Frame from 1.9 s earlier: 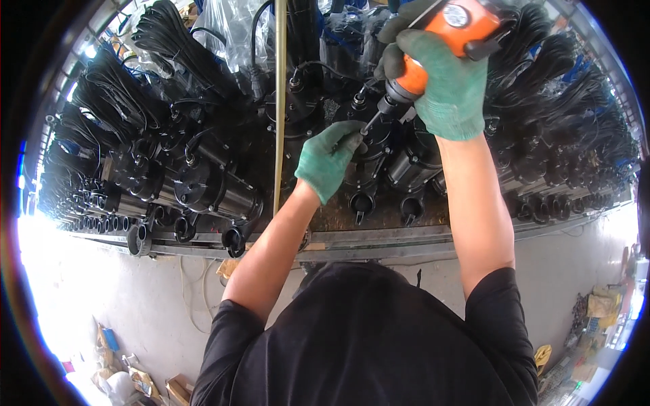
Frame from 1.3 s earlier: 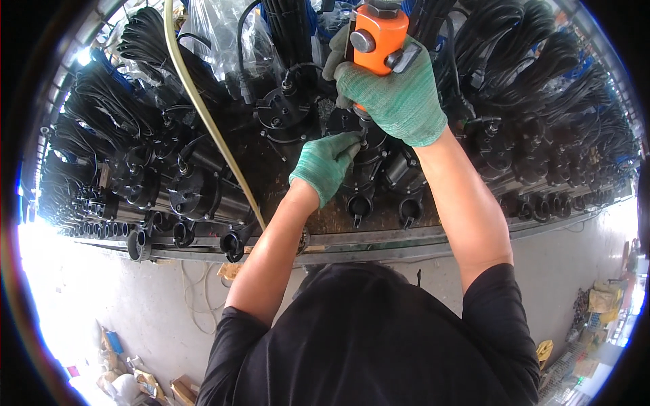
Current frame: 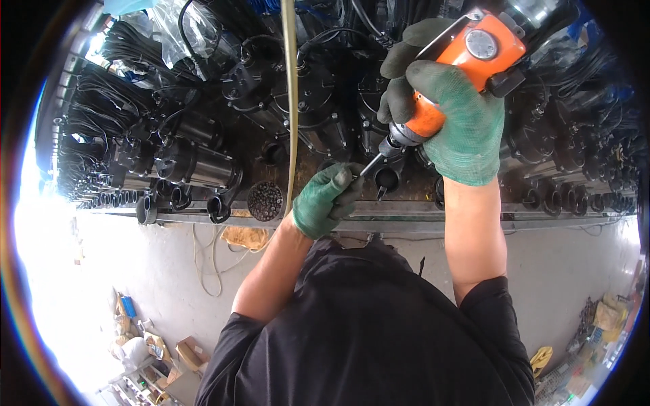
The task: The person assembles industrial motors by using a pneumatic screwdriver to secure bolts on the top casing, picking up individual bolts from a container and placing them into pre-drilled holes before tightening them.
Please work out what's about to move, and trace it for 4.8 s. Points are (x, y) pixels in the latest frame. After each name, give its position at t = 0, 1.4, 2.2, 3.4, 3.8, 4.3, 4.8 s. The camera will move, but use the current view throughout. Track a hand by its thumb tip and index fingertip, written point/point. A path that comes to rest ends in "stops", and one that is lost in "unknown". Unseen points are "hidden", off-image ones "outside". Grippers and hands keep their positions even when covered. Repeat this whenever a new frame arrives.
orange pneumatic screwdriver: (457, 77) (449, 9) (418, 11) (580, 130) (579, 126) (579, 71) (548, 69)
small metal bolt: (359, 178) (398, 98) (398, 109) stops
small metal bolt: hidden hidden hidden (458, 181) (465, 178) (492, 118) (485, 129)
left hand: (345, 170)/(356, 174) (393, 107)/(395, 95) (383, 110)/(387, 107) (444, 179)/(451, 172) (451, 180)/(455, 171) (479, 125)/(477, 115) (474, 131)/(468, 119)
right hand: (417, 72)/(403, 34) (406, 6)/outside (379, 19)/outside (570, 117)/(562, 80) (565, 114)/(559, 80) (573, 59)/(568, 27) (551, 62)/(543, 12)

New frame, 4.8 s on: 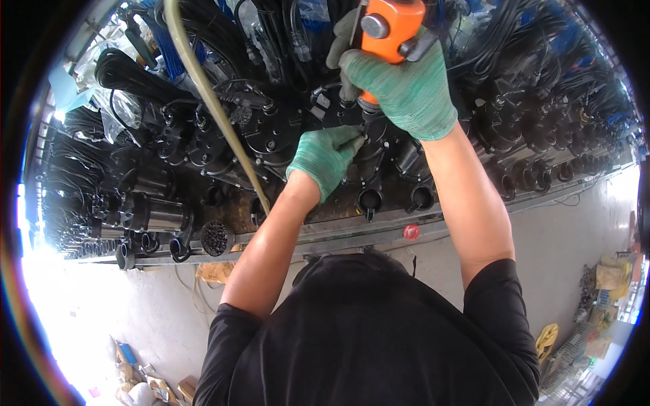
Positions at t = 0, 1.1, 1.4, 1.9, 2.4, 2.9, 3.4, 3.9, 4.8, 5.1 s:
orange pneumatic screwdriver: (384, 49) (476, 129) (467, 149) (505, 140) (554, 90) (514, 67) (516, 56) (586, 128) (586, 138) (579, 130)
small metal bolt: hidden hidden (353, 215) (385, 202) (451, 143) (451, 136) stops
left hand: (361, 141)/(358, 131) (339, 206)/(358, 207) (343, 205)/(360, 199) (373, 198)/(384, 191) (440, 150)/(437, 135) (443, 139)/(437, 126) (432, 149)/(426, 149) (459, 186)/(458, 188) (478, 177)/(482, 175) (484, 179)/(483, 169)
right hand: (377, 40)/outside (463, 114)/(446, 73) (456, 131)/(444, 89) (490, 132)/(476, 87) (540, 76)/(536, 53) (490, 60)/(491, 45) (497, 55)/(494, 33) (586, 129)/(579, 94) (583, 127)/(575, 96) (575, 120)/(567, 92)

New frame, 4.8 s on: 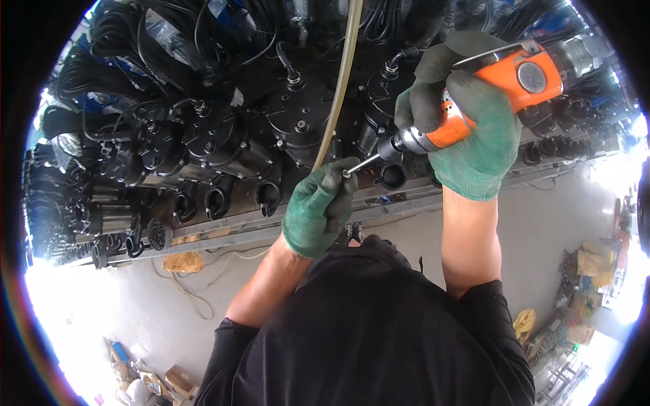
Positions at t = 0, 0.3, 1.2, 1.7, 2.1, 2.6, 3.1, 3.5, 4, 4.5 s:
orange pneumatic screwdriver: (485, 97) (481, 86) (483, 32) (494, 28) (540, 58) (576, 106) (584, 124) (578, 121) (573, 117) (583, 84)
small metal bolt: (346, 174) (351, 169) (412, 108) stops
small metal bolt: hidden hidden hidden hidden hidden hidden hidden (463, 171) (469, 166) (482, 107)
left hand: (331, 173)/(353, 167) (344, 173)/(357, 159) (402, 116)/(394, 104) (384, 122)/(385, 119) (346, 185)/(349, 186) (426, 166)/(431, 158) (449, 162)/(456, 167) (458, 168)/(462, 164) (465, 164)/(466, 156) (481, 115)/(479, 105)
right hand: (471, 75)/(446, 20) (467, 69)/(448, 26) (472, 37)/outside (496, 42)/outside (533, 52)/(513, 16) (575, 106)/(564, 73) (585, 120)/(577, 89) (573, 114)/(566, 82) (569, 108)/(561, 81) (584, 85)/(576, 52)

